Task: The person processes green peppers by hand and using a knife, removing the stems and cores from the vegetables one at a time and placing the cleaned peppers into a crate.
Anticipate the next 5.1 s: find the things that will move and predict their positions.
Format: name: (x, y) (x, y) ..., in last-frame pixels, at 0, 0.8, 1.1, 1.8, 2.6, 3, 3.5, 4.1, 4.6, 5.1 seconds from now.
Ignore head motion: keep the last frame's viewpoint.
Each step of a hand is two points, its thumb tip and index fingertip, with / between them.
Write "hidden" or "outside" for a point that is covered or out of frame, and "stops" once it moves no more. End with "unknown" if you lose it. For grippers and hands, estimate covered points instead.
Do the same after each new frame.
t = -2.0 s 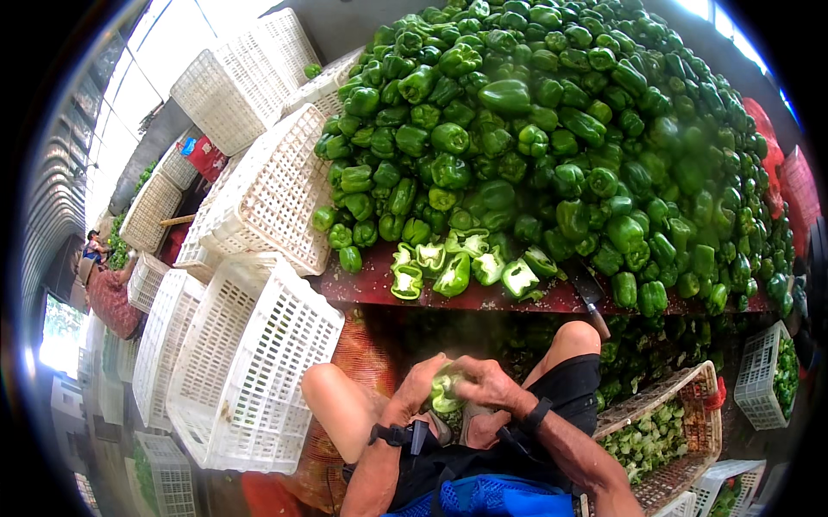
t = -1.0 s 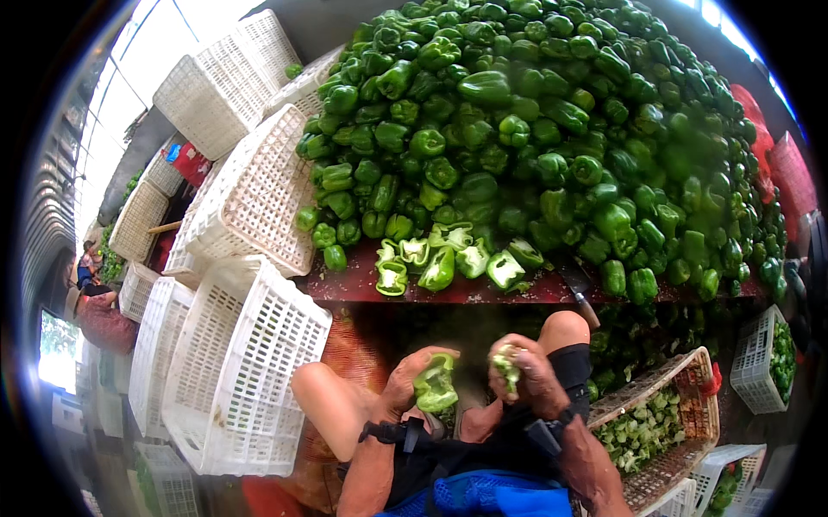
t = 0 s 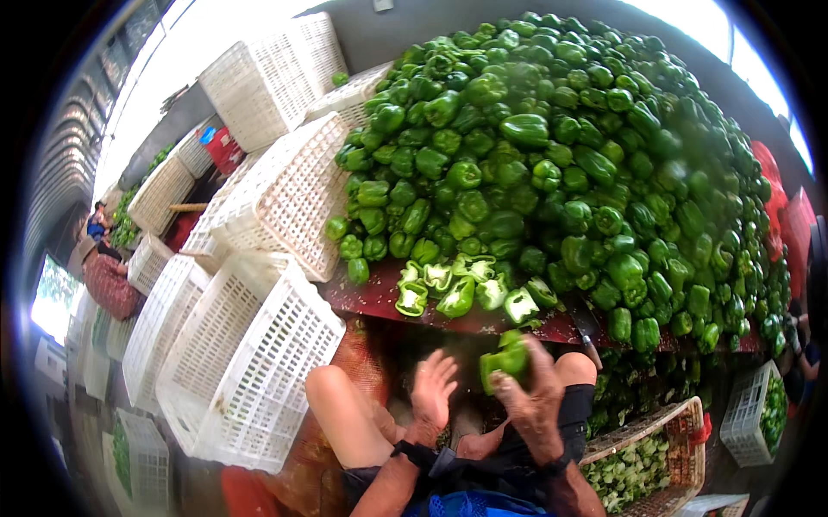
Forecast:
green pepper half: (505, 363) (306, 352) (195, 351) hidden hidden hidden hidden hidden hidden hidden
green pepper half: (520, 306) (520, 306) (520, 306) (522, 304) hidden hidden (415, 381) (416, 373) (433, 374) (401, 374)
left hand: (421, 365)/(441, 352) (311, 355)/(299, 339) (193, 364)/(173, 350) (456, 384)/(460, 373) (456, 364)/(456, 367) (438, 374)/(436, 362) (395, 359)/(417, 350) (422, 377)/(416, 350) (440, 383)/(437, 351) (410, 365)/(405, 353)
right hand: (498, 378)/(517, 343) (419, 345)/(411, 327) (532, 302)/(541, 295) (523, 303)/(530, 300) (437, 382)/(435, 372) (424, 378)/(419, 377) (442, 381)/(438, 376) (434, 381)/(444, 383) (446, 373)/(443, 368) (448, 368)/(448, 367)

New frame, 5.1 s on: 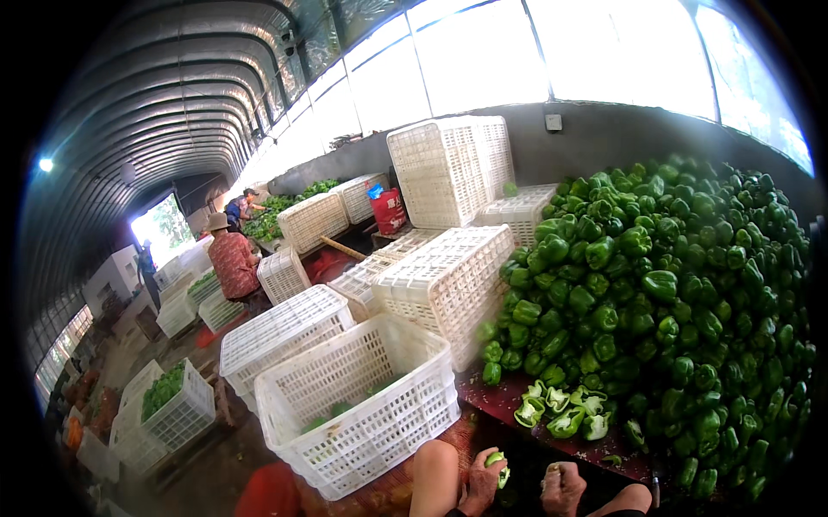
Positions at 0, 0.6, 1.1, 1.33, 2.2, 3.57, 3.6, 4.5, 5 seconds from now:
green pepper half: (497, 467) (510, 445) (366, 377) hidden hidden hidden hidden hidden hidden
green pepper half: (565, 423) (565, 423) (565, 423) (565, 423) (535, 466) (515, 475) (517, 477) (529, 491) (564, 470)
left hand: (506, 462)/(505, 451) (518, 450)/(512, 429) (368, 384)/(353, 369) (468, 449)/(467, 433) (506, 456)/(524, 464) (493, 454)/(524, 455) (496, 454)/(529, 456) (514, 467)/(536, 474) (487, 455)/(508, 451)
right hand: (540, 473)/(540, 472) (547, 469)/(543, 467) (588, 460)/(581, 461) (591, 443)/(590, 449) (553, 472)/(555, 471) outside outside outside (573, 475)/(573, 465)

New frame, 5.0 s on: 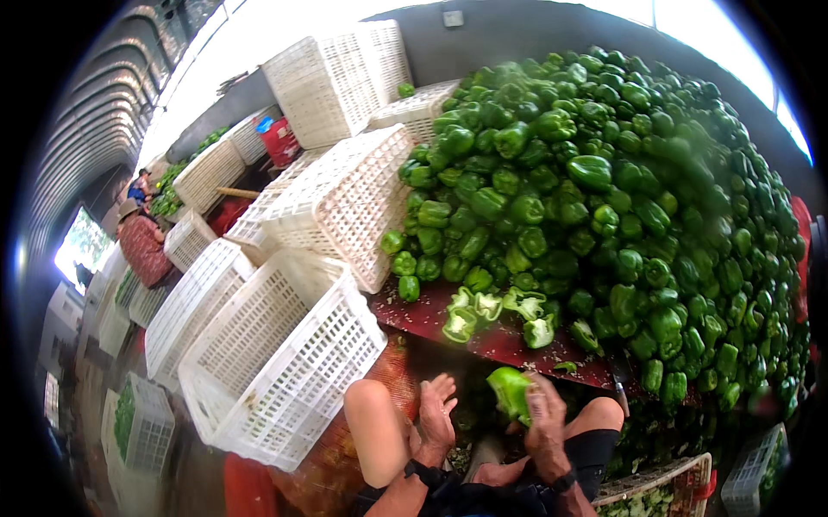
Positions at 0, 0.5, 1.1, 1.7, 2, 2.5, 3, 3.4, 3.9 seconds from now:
green pepper half: (512, 393) (460, 367) hidden hidden hidden hidden hidden hidden hidden
green pepper half: (538, 332) (538, 332) (531, 333) (525, 333) (461, 386) (470, 412) (469, 430) (471, 429) (477, 419)
pale pepper core: hidden hidden hidden hidden hidden hidden hidden (483, 414) (591, 433)
left hand: (422, 386)/(445, 375) (422, 382)/(447, 383) (454, 393)/(458, 387) (468, 397)/(473, 392) (464, 388)/(461, 368) (461, 382)/(478, 393) (476, 395)/(486, 400) (472, 398)/(484, 402) (468, 393)/(497, 392)
right hand: (524, 396)/(522, 383) (460, 372)/(462, 364) (522, 320)/(529, 316) (520, 343)/(530, 333) (479, 393)/(475, 396) (494, 414)/(483, 386) (480, 427)/(482, 415) (480, 421)/(481, 406) (588, 428)/(580, 424)

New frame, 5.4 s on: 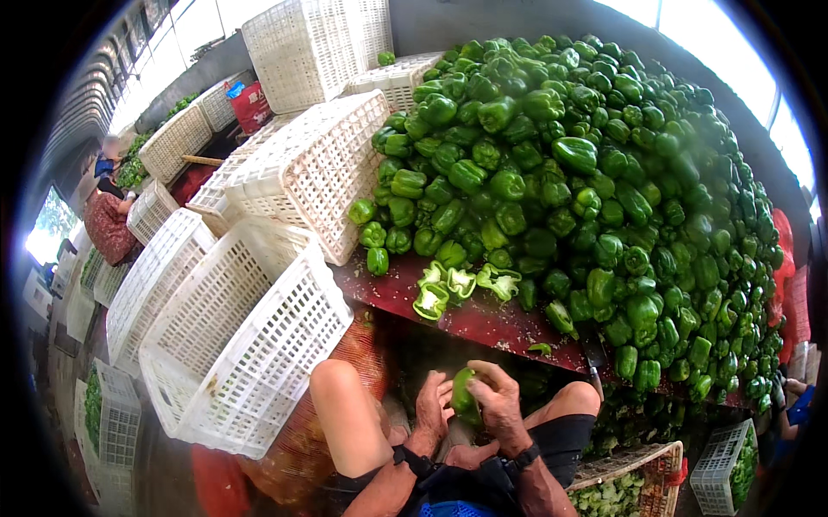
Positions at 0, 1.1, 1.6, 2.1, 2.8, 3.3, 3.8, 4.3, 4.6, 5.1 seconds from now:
green pepper half: (498, 282) (495, 284) (463, 364) (456, 380) (464, 378) (488, 378) (462, 363) (379, 293) (225, 294) hidden
left hand: (438, 373)/(450, 373) (226, 317)/(220, 303) (442, 348)/(459, 346) (457, 373)/(460, 356) (443, 363)/(467, 348) (463, 373)/(480, 366) (414, 348)/(450, 343) (376, 348)/(402, 338) (390, 351)/(407, 350) (411, 363)/(417, 359)
right hand: (470, 382)/(471, 364) (497, 290)/(518, 280) (474, 366)/(486, 334) (469, 382)/(479, 353) (619, 425)/(619, 423) (498, 377)/(498, 361) (459, 377)/(478, 347) (371, 315)/(379, 279) (348, 286)/(345, 267) (470, 293)/(476, 285)

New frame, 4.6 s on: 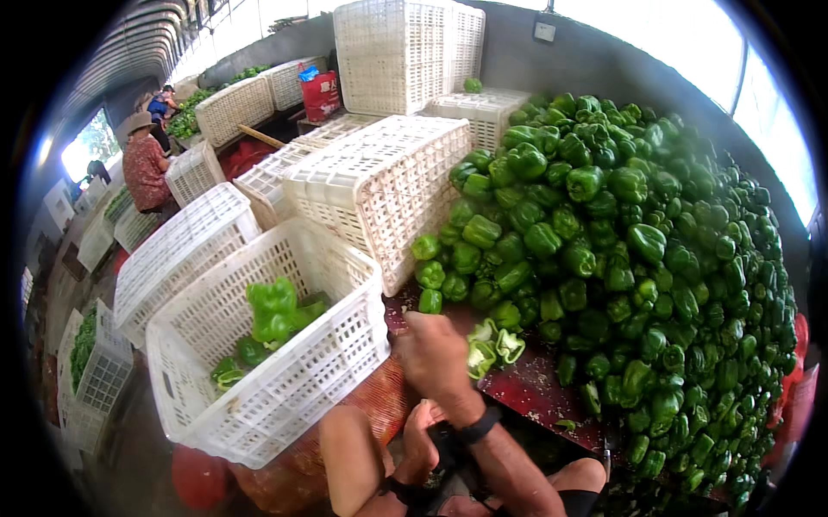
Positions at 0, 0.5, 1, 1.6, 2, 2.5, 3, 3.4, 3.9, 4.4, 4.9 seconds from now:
green pepper half: (510, 346) (508, 350) (493, 350) (472, 450) (459, 465) (462, 468) (475, 454) (477, 462) (480, 467) (469, 467) (474, 463)
left hand: (426, 398)/(440, 399) (443, 414)/(448, 410) (442, 416)/(447, 412) (474, 431)/(476, 427) (478, 444)/(482, 449) (479, 451)/(483, 452) (483, 449)/(488, 440) (480, 451)/(489, 440) (482, 454)/(494, 442) (474, 438)/(492, 448) (475, 436)/(480, 449)
right hand: (412, 336)/(414, 316) (513, 354)/(520, 348) (494, 356)/(502, 346) (471, 451)/(479, 439) (464, 471)/(480, 447) (469, 465)/(483, 451) (477, 460)/(488, 448) (493, 460)/(494, 444) (531, 457)/(516, 446) (502, 461)/(508, 446) (487, 465)/(492, 458)

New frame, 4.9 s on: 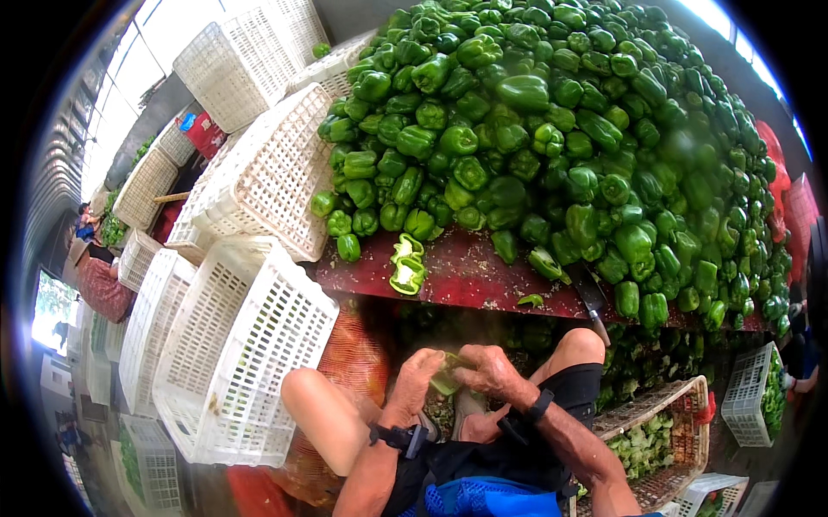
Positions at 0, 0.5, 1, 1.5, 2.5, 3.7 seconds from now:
green pepper half: (445, 376) (445, 387) (442, 390) (413, 382) (435, 333) (459, 301)
left hand: (434, 349)/(449, 360) (438, 351)/(442, 359) (428, 351)/(445, 355) (385, 346)/(408, 345) (427, 337)/(424, 324) (449, 303)/(444, 289)
right hand: (458, 373)/(462, 364) (445, 383)/(441, 367) (449, 375)/(447, 366) (472, 365)/(470, 364) (584, 332)/(592, 327) (593, 325)/(598, 318)

